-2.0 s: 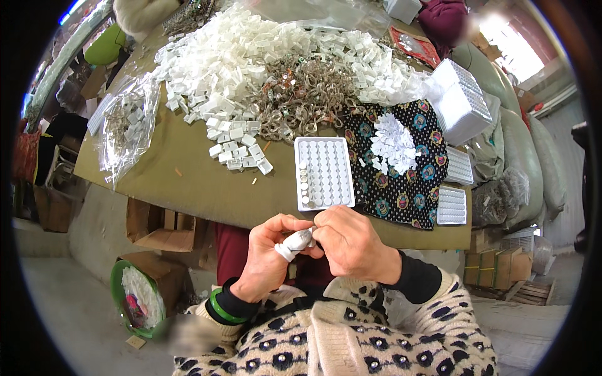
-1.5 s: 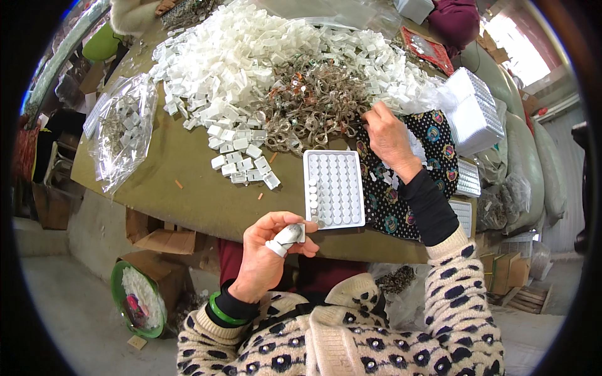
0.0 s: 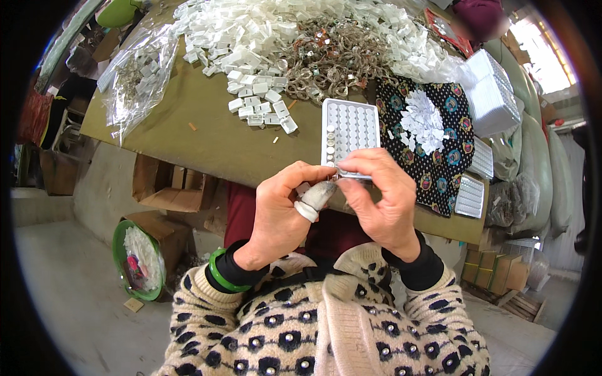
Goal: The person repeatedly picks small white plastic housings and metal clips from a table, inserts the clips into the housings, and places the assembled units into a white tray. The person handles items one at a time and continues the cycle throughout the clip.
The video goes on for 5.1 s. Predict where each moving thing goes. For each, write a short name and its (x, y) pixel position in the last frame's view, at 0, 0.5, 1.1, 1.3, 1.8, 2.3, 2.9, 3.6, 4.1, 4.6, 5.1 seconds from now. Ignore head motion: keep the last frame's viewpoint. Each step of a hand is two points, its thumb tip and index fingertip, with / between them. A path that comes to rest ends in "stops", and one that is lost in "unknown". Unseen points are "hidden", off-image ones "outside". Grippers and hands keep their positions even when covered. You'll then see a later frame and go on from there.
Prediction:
white plastic housing: (303, 189) (307, 200) (313, 217) (315, 219) hidden hidden (297, 170) (304, 182) (302, 189) (294, 186) (284, 185)
white plastic housing: (289, 125) (289, 125) (289, 125) (289, 125) hidden hidden (325, 165) (324, 169) (328, 176) (316, 173) (311, 172)
metal clip with coiled wire: (337, 174) (330, 174) (332, 189) (333, 192) (336, 183) (333, 178) (354, 157) (338, 177) (335, 184) (323, 180) (325, 183)
left hand: (326, 190)/(331, 174) (319, 178)/(318, 158) (312, 187)/(324, 193) (314, 193)/(323, 199) (287, 149)/(297, 131) (274, 133)/(296, 125) (321, 175)/(322, 151) (310, 182)/(320, 156) (317, 198)/(316, 171) (314, 190)/(308, 169) (307, 182)/(313, 170)
right hand: (345, 179)/(347, 167) (336, 181)/(334, 167) (337, 193)/(336, 187) (353, 200)/(349, 200) (342, 188)/(341, 183) (341, 182)/(339, 177) (362, 166)/(357, 154) (346, 185)/(347, 179) (342, 192)/(343, 187) (338, 195)/(335, 189) (335, 189)/(337, 186)

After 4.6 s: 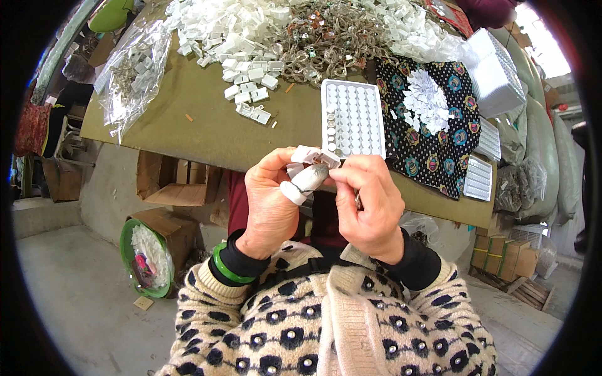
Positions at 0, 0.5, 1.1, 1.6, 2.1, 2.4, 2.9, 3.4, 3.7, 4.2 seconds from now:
white plastic housing: (294, 170) (284, 169) (270, 168) (277, 167) (284, 166) (283, 166) (292, 171) (291, 172) (284, 165) hidden
white plastic housing: (317, 156) (312, 155) (291, 152) (296, 157) (303, 152) (307, 147) (325, 149) (316, 158) (311, 148) (320, 146)
metal clip with coiled wire: (325, 163) (327, 166) (301, 162) (303, 170) (305, 161) (310, 157) (322, 160) (317, 160) (314, 160) (321, 158)
left hand: (315, 174)/(308, 152) (307, 166)/(314, 153) (284, 162)/(289, 148) (293, 160)/(302, 152) (296, 164)/(302, 147) (301, 162)/(304, 141) (320, 171)/(321, 147) (313, 171)/(313, 160) (299, 159)/(307, 147) (303, 160)/(310, 142)
right hand: (341, 178)/(337, 171) (337, 171)/(339, 167) (346, 154)/(346, 146) (333, 114)/(338, 108) (339, 125)/(337, 120) (339, 126)/(341, 121) (337, 166)/(331, 153) (340, 154)/(338, 147) (339, 134)/(334, 124) (334, 153)/(336, 145)

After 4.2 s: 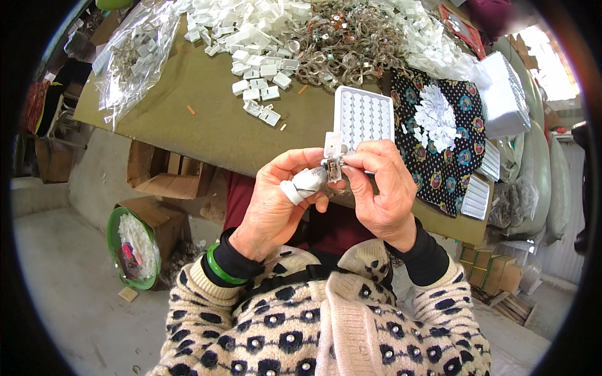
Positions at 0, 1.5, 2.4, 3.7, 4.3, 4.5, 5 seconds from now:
white plastic housing: (333, 157) (340, 170) (346, 189) (333, 184) (339, 188) (340, 190) (345, 197)
metal clip with coiled wire: (332, 169) (335, 181) (345, 191) hidden hidden hidden hidden
left hand: (314, 170)/(322, 151) (321, 183)/(327, 170) (330, 192)/(331, 179) (322, 185)/(327, 166) (321, 183)/(334, 168) (322, 184)/(338, 171) (329, 190)/(341, 180)
right hand: (346, 165)/(351, 159) (343, 176)/(343, 141) (352, 172)/(351, 168) (399, 130)/(404, 128) (364, 187)/(364, 183) (362, 188)/(360, 181) (359, 198)/(358, 194)

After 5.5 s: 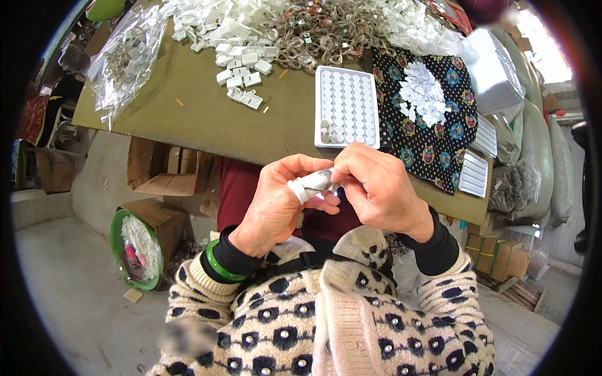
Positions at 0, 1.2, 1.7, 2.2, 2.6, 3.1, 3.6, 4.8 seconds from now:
white plastic housing: (332, 180) (328, 174) (331, 180) (325, 175) (329, 181) (325, 175) (313, 173) hidden
left hand: (319, 171)/(329, 164) (316, 166)/(324, 161) (318, 173)/(329, 168) (311, 165)/(324, 163) (314, 168)/(327, 167) (311, 164)/(324, 162) (307, 164)/(311, 157) (296, 160)/(309, 150)
right hand: (345, 180)/(342, 174) (342, 172)/(343, 167) (344, 177)/(344, 176) (341, 174)/(341, 171) (343, 177)/(339, 177) (339, 173)/(339, 170) (373, 93)/(372, 96) (416, 51)/(412, 47)

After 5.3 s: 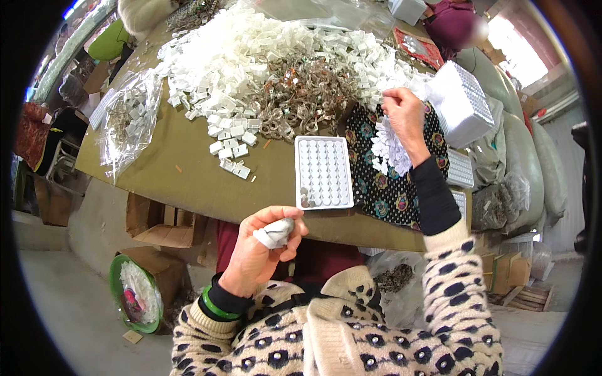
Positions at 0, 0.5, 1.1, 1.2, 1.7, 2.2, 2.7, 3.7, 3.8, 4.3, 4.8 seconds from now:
white plastic housing: (242, 171) (242, 171) (242, 171) (242, 171) (242, 171) (242, 171) (242, 171) (242, 169) (259, 178) (286, 204) (285, 205)
metal clip with coiled wire: hidden (329, 163) (295, 219) (296, 217) (297, 221) (301, 228) (298, 225) (286, 204) (292, 191) (306, 197) (303, 215)
left hand: (283, 219)/(295, 211) (275, 197)/(288, 182) (284, 227)/(286, 211) (284, 227)/(287, 211) (285, 222)/(289, 225) (287, 231)/(292, 227) (275, 225)/(286, 227) (232, 176)/(234, 164) (248, 189)/(250, 173) (268, 213)/(281, 196) (271, 223)/(275, 199)
right hand: (389, 92)/(386, 90) (349, 171)/(347, 165) (300, 229)/(300, 212) (300, 227)/(302, 217) (311, 226)/(306, 221) (307, 232)/(299, 217) (302, 234)/(300, 219) (292, 206)/(291, 201) (296, 193)/(294, 187) (313, 199)/(310, 190) (308, 216)/(312, 210)

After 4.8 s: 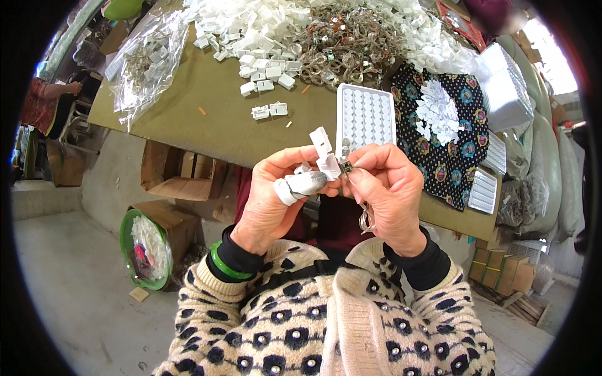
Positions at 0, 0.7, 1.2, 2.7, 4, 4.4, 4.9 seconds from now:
white plastic housing: (303, 170) (297, 173) hidden hidden (306, 174) (304, 177) (309, 182)
white plastic housing: (325, 154) (317, 155) (311, 158) (323, 176) (325, 160) (327, 158) (335, 165)
metal clip with coiled wire: (346, 167) (328, 166) (324, 169) (326, 187) (327, 171) (329, 171) (336, 176)
left hand: (309, 172)/(316, 146) (320, 178)/(311, 159) (309, 170)/(310, 157) (316, 191)/(320, 173) (319, 174)/(324, 157) (325, 177)/(325, 153) (333, 185)/(334, 161)
right hand: (351, 169)/(356, 163) (339, 181)/(337, 172) (336, 178)/(338, 173) (339, 179)/(338, 167) (360, 163)/(359, 153) (357, 165)/(358, 156) (350, 180)/(350, 166)

